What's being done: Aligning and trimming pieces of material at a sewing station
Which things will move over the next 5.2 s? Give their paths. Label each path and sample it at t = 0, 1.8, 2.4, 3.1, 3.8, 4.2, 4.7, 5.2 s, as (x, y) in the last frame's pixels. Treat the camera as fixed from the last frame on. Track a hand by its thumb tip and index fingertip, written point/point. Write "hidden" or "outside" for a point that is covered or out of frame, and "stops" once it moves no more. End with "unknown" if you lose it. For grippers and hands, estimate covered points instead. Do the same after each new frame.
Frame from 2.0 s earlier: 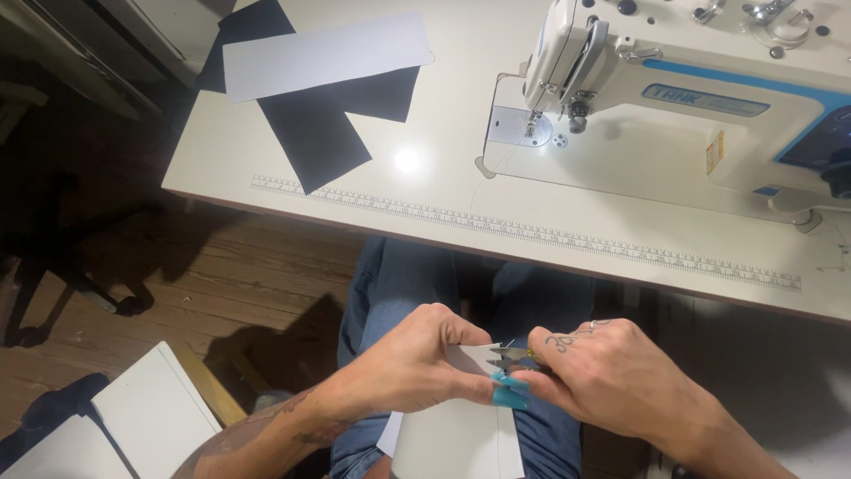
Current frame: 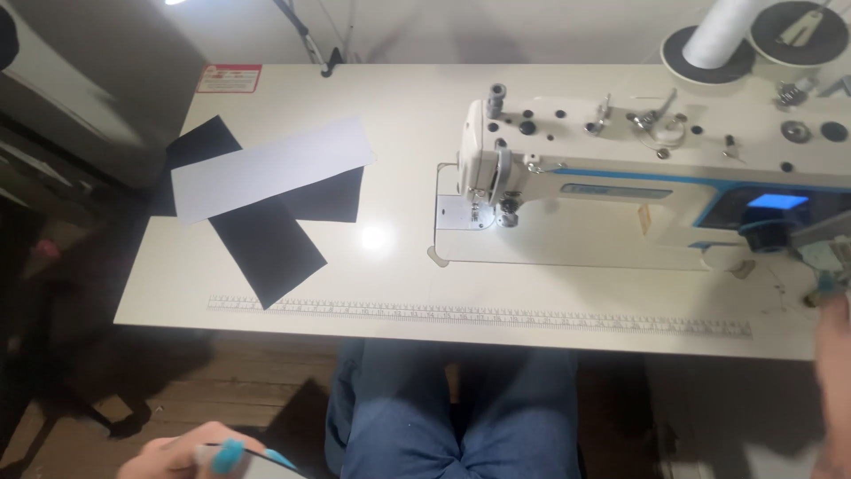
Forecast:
sewn black-and-white fabric strip: (253, 468) hidden (298, 477) (431, 445) (523, 318) (498, 307) (477, 306) (489, 284)
right hand: (835, 291)/(824, 340) (365, 338)/(401, 260) (364, 187)/(383, 155) (542, 350)/(548, 340) (445, 375)/(443, 337) (445, 344)/(436, 321) (430, 345)/(426, 338) (577, 311)/(597, 333)

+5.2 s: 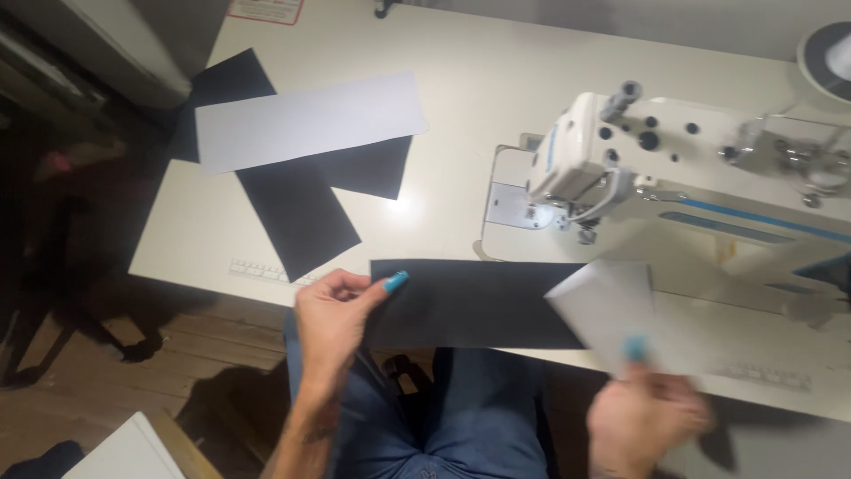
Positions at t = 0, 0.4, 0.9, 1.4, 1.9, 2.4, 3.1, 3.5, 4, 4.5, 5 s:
sewn black-and-white fabric strip: (545, 305) (659, 337) (669, 373) (673, 340) (610, 327) (640, 312) (672, 438) (511, 430) (502, 434) (588, 458) outside
white fabric strip: (310, 122) (310, 122) (310, 122) (310, 122) (310, 122) (313, 125) (304, 353) outside (435, 402) (367, 435) (564, 399)
left hand: (398, 276)/(379, 285) (383, 247)/(367, 242) (365, 259)/(355, 251) (413, 239)/(410, 242) (251, 173)/(215, 128) (389, 135)/(388, 99) (161, 437)/(324, 261) outside/(491, 404) (425, 397)/(388, 418) unknown
right hand: (635, 347)/(652, 374) outside outside (745, 386)/(840, 404) (426, 352)/(456, 278) (455, 349)/(452, 307) (719, 419)/(738, 458) (488, 387)/(509, 428) (576, 427)/(564, 331) outside outside/(687, 410)

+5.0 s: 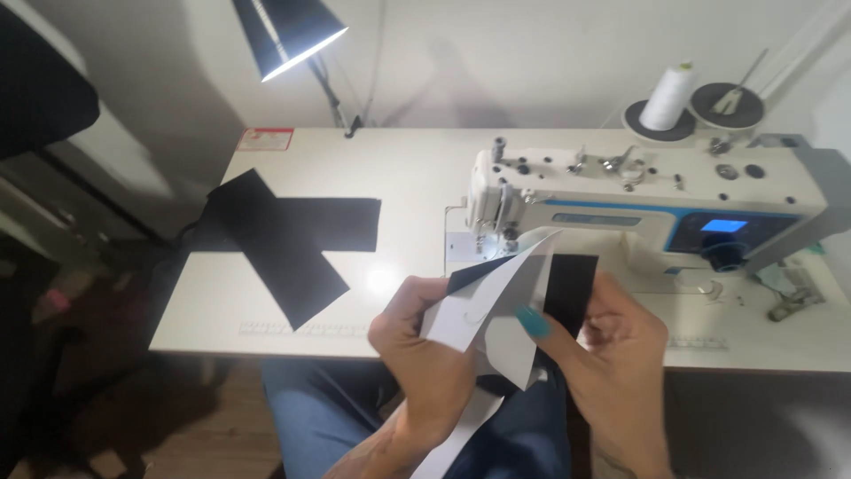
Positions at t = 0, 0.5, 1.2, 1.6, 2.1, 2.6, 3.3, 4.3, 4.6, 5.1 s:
sewn black-and-white fabric strip: (565, 299) (530, 316) (453, 299) (519, 309) (516, 302) (514, 300) (522, 298) (432, 312) (425, 307) (157, 303)
white fabric strip: (495, 313) (463, 323) (458, 327) (445, 321) (445, 322) (447, 323) (454, 326) (462, 338) (481, 334) (427, 212)
left hand: (485, 290)/(465, 295) (435, 294)/(440, 293) (422, 290)/(422, 277) (401, 295)/(408, 289) (396, 302)/(402, 286) (402, 302)/(404, 287) (406, 305)/(408, 289) (425, 311)/(433, 300) (438, 326)/(433, 328) (192, 247)/(213, 239)
right hand: (529, 313)/(546, 273) (497, 308)/(512, 331) (491, 305)/(501, 299) (478, 307)/(486, 298) (487, 297)/(496, 289) (491, 302)/(500, 289) (501, 296)/(509, 285) (474, 313)/(476, 260) (480, 257)/(476, 265) (717, 100)/(737, 166)

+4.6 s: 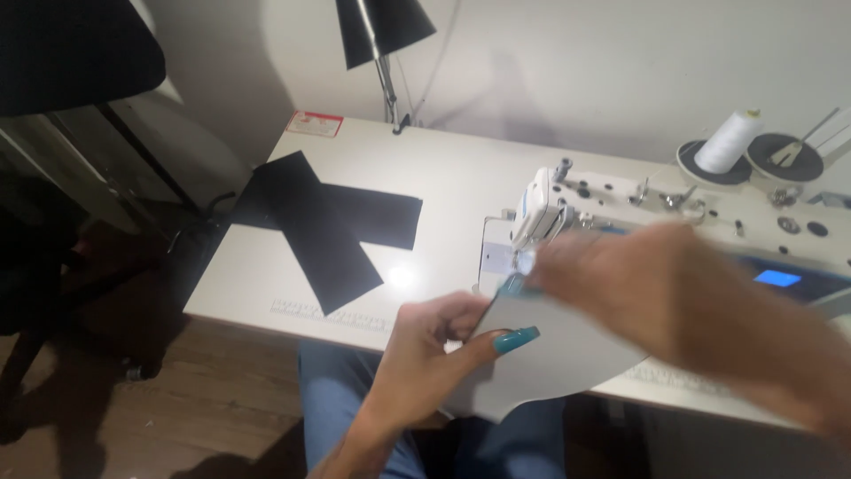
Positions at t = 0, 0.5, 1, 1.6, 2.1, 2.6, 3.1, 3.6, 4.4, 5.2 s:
sewn black-and-white fabric strip: (481, 319) (234, 282) (322, 279) (355, 299) stops
white fabric strip: (552, 357) (525, 233) (432, 297) (470, 343) (486, 352) (476, 328) (464, 241) (445, 331) (417, 339) (472, 339)
left hand: (516, 343)/(506, 344) (293, 229)/(309, 224) (352, 262)/(343, 249) (318, 307)/(305, 274) (295, 305)/(282, 277) (383, 331)/(389, 304) (376, 284)/(373, 288) (402, 416)/(394, 416) (389, 400)/(391, 399) (396, 317)/(375, 329)
right hand: (568, 281)/(559, 288) (847, 166)/outside (529, 298)/(527, 312) (571, 321)/(575, 330) (580, 323)/(589, 343) (573, 320)/(588, 344) (631, 309)/(625, 319) (471, 389)/(447, 409) (465, 388)/(443, 400) (555, 376)/(551, 373)

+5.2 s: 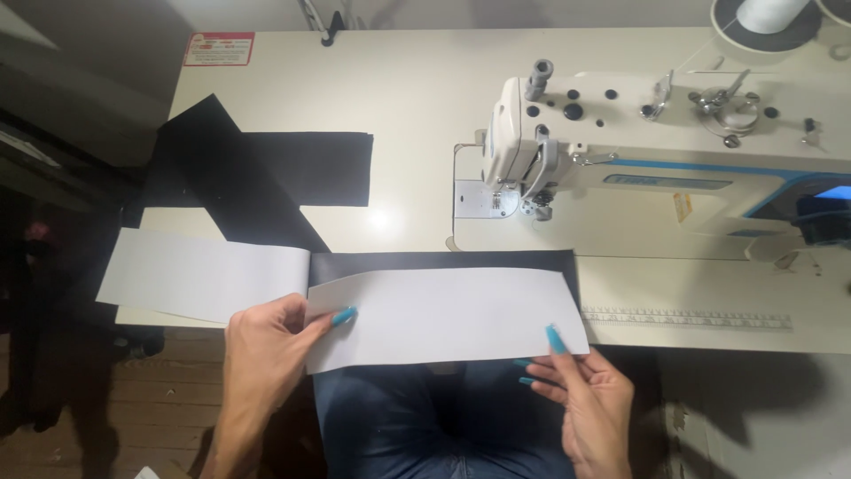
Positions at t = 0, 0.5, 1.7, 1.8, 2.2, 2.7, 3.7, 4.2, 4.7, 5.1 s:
sewn black-and-white fabric strip: (312, 273) (312, 273) (319, 289) (318, 290) (322, 294) (323, 282) (282, 274) (273, 282) stops
white fabric strip: (447, 317) (448, 295) (457, 287) (457, 288) (469, 292) (460, 290) (415, 269) (412, 272) (415, 269) (414, 277)
left hand: (345, 311)/(324, 327) (443, 295)/(451, 258) (469, 278)/(478, 232) (451, 283)/(454, 237) (242, 312)/(223, 281) (304, 298)/(287, 262) (467, 323)/(478, 276) (440, 277)/(438, 218) (433, 287)/(427, 215) (433, 346)/(441, 278)
right hand: (551, 343)/(547, 333) (556, 319)/(543, 344) (539, 344)/(559, 297) (537, 342)/(556, 294) (545, 342)/(565, 296) (538, 335)/(560, 295) (521, 327)/(540, 286) (488, 342)/(510, 293) (480, 338)/(501, 283) (524, 346)/(547, 302)

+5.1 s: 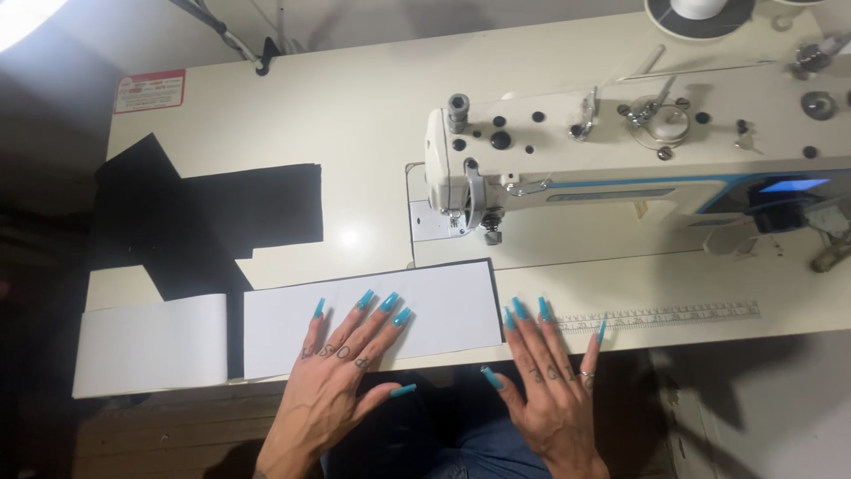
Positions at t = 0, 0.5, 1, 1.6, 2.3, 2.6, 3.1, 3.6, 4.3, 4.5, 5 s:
sewn black-and-white fabric strip: (234, 338) (231, 340) (233, 343) (228, 349) (231, 343) (231, 345) (231, 343) (231, 346) (217, 345) (202, 335) (195, 294)
white fabric strip: (372, 319) (371, 322) (371, 331) (368, 335) (369, 330) (372, 330) (372, 328) (372, 330) (359, 320) (343, 305) (333, 277)
left hand: (402, 387)/(399, 318) (406, 371)/(380, 266) (402, 375)/(412, 317) (402, 376)/(411, 319) (405, 370)/(415, 316) (406, 370)/(416, 315) (407, 371)/(412, 313) (409, 371)/(409, 315) (393, 354)/(399, 300) (380, 336)/(383, 283) (363, 307)/(373, 261)
right hand: (492, 377)/(510, 328) (499, 388)/(516, 347) (493, 394)/(512, 346) (485, 361)/(501, 307) (504, 352)/(505, 306) (540, 351)/(525, 312) (532, 359)/(515, 320) (502, 367)/(500, 322) (482, 366)/(491, 314) (465, 363)/(471, 309) (432, 357)/(440, 298)

